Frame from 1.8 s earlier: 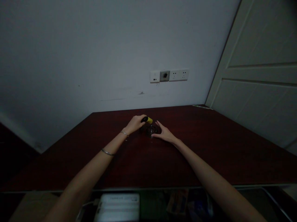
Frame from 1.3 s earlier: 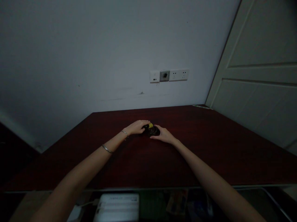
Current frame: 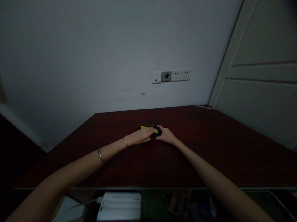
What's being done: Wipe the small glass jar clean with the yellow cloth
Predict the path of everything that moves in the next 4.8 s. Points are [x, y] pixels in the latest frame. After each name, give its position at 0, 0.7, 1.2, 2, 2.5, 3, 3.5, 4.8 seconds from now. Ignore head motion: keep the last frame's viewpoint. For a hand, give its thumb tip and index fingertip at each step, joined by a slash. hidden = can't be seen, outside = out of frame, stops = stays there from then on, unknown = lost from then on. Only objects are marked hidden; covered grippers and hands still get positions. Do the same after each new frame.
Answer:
yellow and black cloth: [148, 130] [148, 131] [151, 124] [147, 128] [146, 129] [158, 129] [157, 122] [152, 126]
small glass jar: [157, 132] [157, 131] [157, 130] [156, 131] [156, 131] [159, 131] hidden [151, 129]
left hand: [150, 138]/[156, 132] [145, 135]/[152, 130] [150, 125]/[154, 121] [146, 130]/[151, 126] [148, 130]/[149, 131] [159, 130]/[161, 131] [156, 116]/[158, 115] [158, 137]/[149, 121]
right hand: [154, 138]/[156, 128] [153, 138]/[155, 127] [153, 138]/[156, 127] [153, 137]/[157, 127] [153, 137]/[156, 128] [155, 137]/[156, 129] [157, 140]/[155, 125] [157, 126]/[148, 125]

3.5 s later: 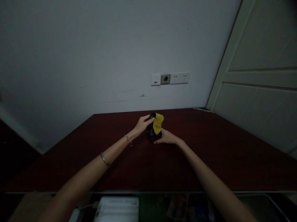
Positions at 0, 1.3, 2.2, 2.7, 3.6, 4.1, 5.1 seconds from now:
yellow and black cloth: [156, 125] [151, 129] [156, 130] [154, 131] [156, 127] [156, 130] [161, 127]
left hand: [155, 119]/[157, 118] [156, 139]/[148, 124] stops
right hand: [155, 142]/[153, 127] [155, 128]/[147, 127] [158, 132]/[153, 128] [155, 138]/[154, 133] [161, 129]/[153, 125] [160, 135]/[154, 127] [158, 122]/[157, 122]

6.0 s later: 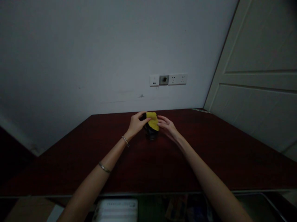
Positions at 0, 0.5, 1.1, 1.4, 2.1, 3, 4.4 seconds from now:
yellow and black cloth: [151, 121] [150, 126] [147, 130] [147, 135] [141, 131] [153, 121] [165, 125]
left hand: [149, 118]/[148, 113] [147, 125]/[152, 123] [145, 133]/[151, 131] [146, 135]/[150, 135] [150, 138]/[152, 139] [149, 116]/[149, 112] [155, 142]/[151, 125]
right hand: [157, 124]/[158, 117] [151, 142]/[155, 123] [151, 141]/[154, 126] [151, 141]/[154, 126] [152, 141]/[154, 127] [162, 128]/[162, 117] [166, 120]/[165, 120]

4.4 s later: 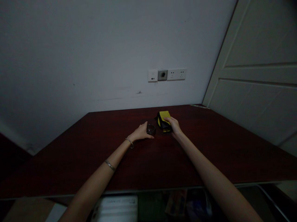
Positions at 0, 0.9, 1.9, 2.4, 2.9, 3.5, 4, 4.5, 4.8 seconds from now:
yellow and black cloth: [164, 121] [169, 105] [161, 104] [157, 104] stops
small glass jar: [151, 129] [151, 117] [152, 109] [152, 112] stops
left hand: [154, 139]/[149, 122] [155, 124]/[150, 112] [157, 118]/[149, 107] [156, 118]/[149, 109] [156, 117]/[149, 108] [155, 116]/[148, 108] [158, 120]/[149, 109] [154, 116]/[147, 108] [155, 120]/[147, 107]
right hand: [165, 116]/[163, 116] [169, 103]/[168, 102] [163, 105]/[153, 96] [161, 108]/[149, 98] [163, 108]/[148, 97] [159, 112]/[146, 104] [153, 110]/[148, 100] [152, 111]/[148, 100] [153, 108]/[149, 100]

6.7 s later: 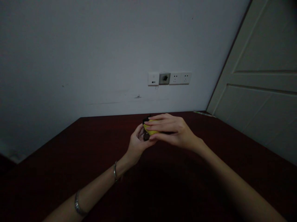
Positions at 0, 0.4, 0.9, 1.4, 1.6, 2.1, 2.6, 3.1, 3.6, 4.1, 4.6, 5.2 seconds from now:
yellow and black cloth: [151, 128] [160, 129] [161, 129] [156, 125] [159, 127] [161, 128] [152, 124] [151, 125] [151, 126] [158, 125] stops
small glass jar: [148, 135] [149, 132] [151, 131] [147, 129] [148, 129] [149, 130] [146, 133] [145, 135] [148, 135] [152, 134] stops
left hand: [158, 140]/[151, 124] [157, 140]/[148, 122] [157, 143]/[148, 121] [154, 138]/[145, 119] [154, 139]/[145, 119] [155, 141]/[146, 121] [157, 142]/[147, 121] [157, 142]/[148, 122] [161, 145]/[152, 126] [160, 145]/[150, 121] [162, 148]/[151, 122] [161, 148]/[150, 121]
right hand: [153, 137]/[146, 130] [155, 125]/[152, 118] [154, 121]/[151, 115] [151, 127]/[148, 119] [154, 121]/[151, 115] [155, 120]/[152, 114] [150, 134]/[144, 127] [149, 138]/[142, 131] [148, 139]/[141, 134] [154, 128]/[149, 121] [157, 127]/[152, 119] [155, 126]/[151, 120]

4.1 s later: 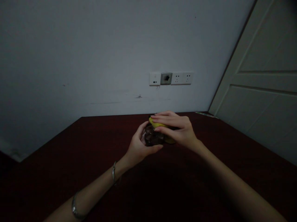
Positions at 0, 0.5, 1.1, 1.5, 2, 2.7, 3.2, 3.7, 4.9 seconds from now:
yellow and black cloth: [161, 126] [164, 127] [162, 127] [156, 127] [157, 124] [163, 128] [156, 122] [154, 122] [157, 123]
small glass jar: [153, 136] [155, 136] [154, 137] [148, 136] [148, 130] [151, 130] [147, 128] [147, 132] [151, 132]
left hand: [162, 146]/[152, 122] [164, 150]/[153, 123] [162, 150]/[151, 122] [160, 145]/[150, 121] [158, 141]/[149, 120] [157, 140]/[150, 121] [157, 138]/[149, 120] [160, 143]/[149, 120] [161, 145]/[148, 119]
right hand: [156, 130]/[151, 123] [159, 128]/[154, 120] [157, 128]/[153, 121] [152, 140]/[147, 132] [154, 134]/[151, 125] [158, 125]/[156, 117] [156, 131]/[153, 122] [154, 133]/[146, 129] [157, 131]/[153, 122]

